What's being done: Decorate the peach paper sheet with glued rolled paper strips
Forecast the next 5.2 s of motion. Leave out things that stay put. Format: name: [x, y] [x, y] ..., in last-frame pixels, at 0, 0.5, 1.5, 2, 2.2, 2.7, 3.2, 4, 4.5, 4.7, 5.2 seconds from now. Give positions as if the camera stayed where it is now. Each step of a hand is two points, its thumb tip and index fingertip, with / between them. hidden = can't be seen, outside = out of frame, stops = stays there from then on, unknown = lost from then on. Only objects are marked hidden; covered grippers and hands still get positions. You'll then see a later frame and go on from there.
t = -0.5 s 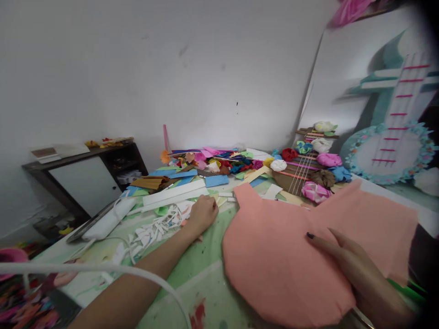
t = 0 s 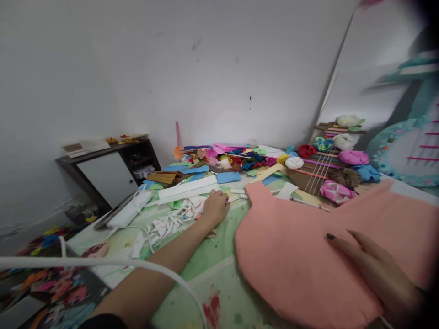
peach paper-covered lute-shaped board: [302, 260] [301, 260] [297, 258] [296, 258] [294, 257] [297, 261] [295, 257] stops
small peach rolled paper strip: [218, 207] [218, 207] [218, 207] [218, 207] [218, 207] [218, 207] [215, 207] [213, 188] [212, 195] stops
left hand: [227, 202]/[227, 201] [225, 203]/[228, 202] [211, 202]/[218, 205] [213, 201]/[214, 203] [209, 201]/[214, 205] [206, 200]/[215, 201] [211, 206]/[214, 206] [213, 194]/[212, 187] [211, 198]/[212, 189] [210, 202]/[214, 188] [211, 203]/[213, 185]

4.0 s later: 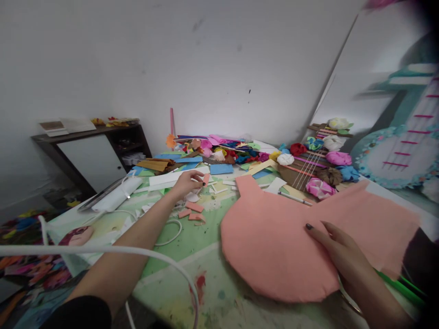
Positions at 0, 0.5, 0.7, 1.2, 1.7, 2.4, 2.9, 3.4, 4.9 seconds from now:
left hand: [205, 184]/[204, 177] [203, 187]/[205, 179] [202, 191]/[206, 179] [203, 192]/[205, 175] [203, 192]/[203, 180] [203, 191]/[201, 184] [207, 190]/[205, 178] [209, 189]/[206, 177] [217, 198]/[222, 200]

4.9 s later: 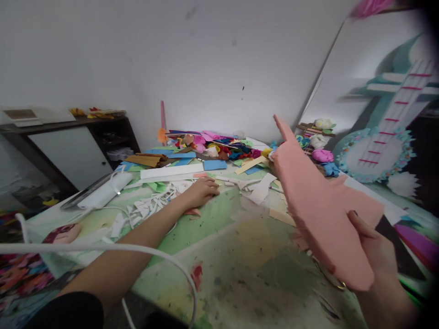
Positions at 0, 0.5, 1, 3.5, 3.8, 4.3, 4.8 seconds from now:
peach paper-covered lute-shaped board: hidden hidden [309, 214] [248, 220] [249, 219] [246, 215] [257, 220]
left hand: [212, 192]/[217, 194] [198, 183]/[204, 184] [203, 186]/[205, 189] [230, 192]/[227, 197] [230, 192]/[226, 196] [228, 185]/[228, 185] [224, 177]/[230, 181]

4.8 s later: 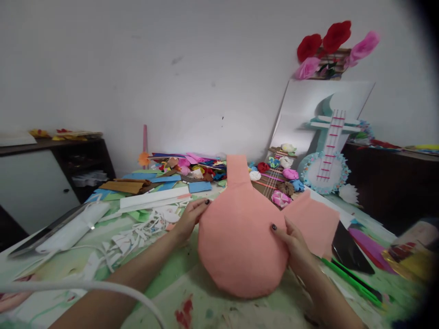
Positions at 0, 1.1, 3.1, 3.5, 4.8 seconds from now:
peach paper-covered lute-shaped board: [242, 239] [245, 263] [255, 245] [254, 245] [255, 222]
bundle of white yarn: hidden hidden [205, 238] [204, 247] [213, 221]
left hand: [211, 201]/[216, 204] [189, 188]/[184, 188] [201, 188]/[202, 188] [206, 251]/[219, 217] [208, 215]/[211, 210]
right hand: [271, 225]/[268, 214] [272, 234]/[268, 218] [274, 229]/[277, 222] [273, 229]/[278, 221] [275, 233]/[272, 227]

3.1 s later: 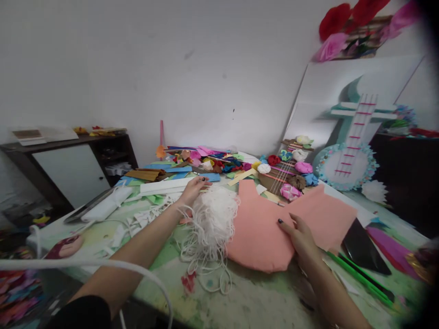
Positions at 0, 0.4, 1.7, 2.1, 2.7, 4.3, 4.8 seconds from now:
peach paper-covered lute-shaped board: [258, 233] [257, 233] [257, 207] stops
bundle of white yarn: [211, 222] [209, 229] [217, 206] [215, 207] [193, 186] [194, 206] [196, 192]
left hand: [208, 177]/[210, 178] [210, 232]/[225, 205] [213, 201]/[216, 197] [206, 185]/[205, 182] [187, 161]/[186, 164] [235, 196]/[236, 197] [279, 241]/[297, 213]
right hand: [278, 219]/[283, 213] [277, 219]/[285, 213] [277, 221]/[275, 216] [333, 222]/[331, 219] outside unknown

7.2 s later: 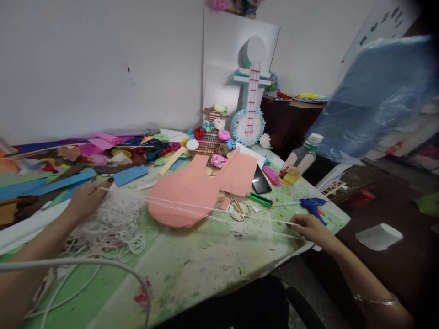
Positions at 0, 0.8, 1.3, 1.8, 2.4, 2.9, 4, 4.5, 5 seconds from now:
bundle of white yarn: [113, 219] [93, 233] [70, 298] outside outside outside hidden hidden hidden
gold-handled scissors: [237, 207] [237, 207] [234, 205] [237, 203] [246, 252] outside hidden hidden outside
left hand: [110, 185]/[112, 191] outside/[278, 300] outside outside/[162, 320] outside/[188, 296] outside/[185, 283] outside outside outside

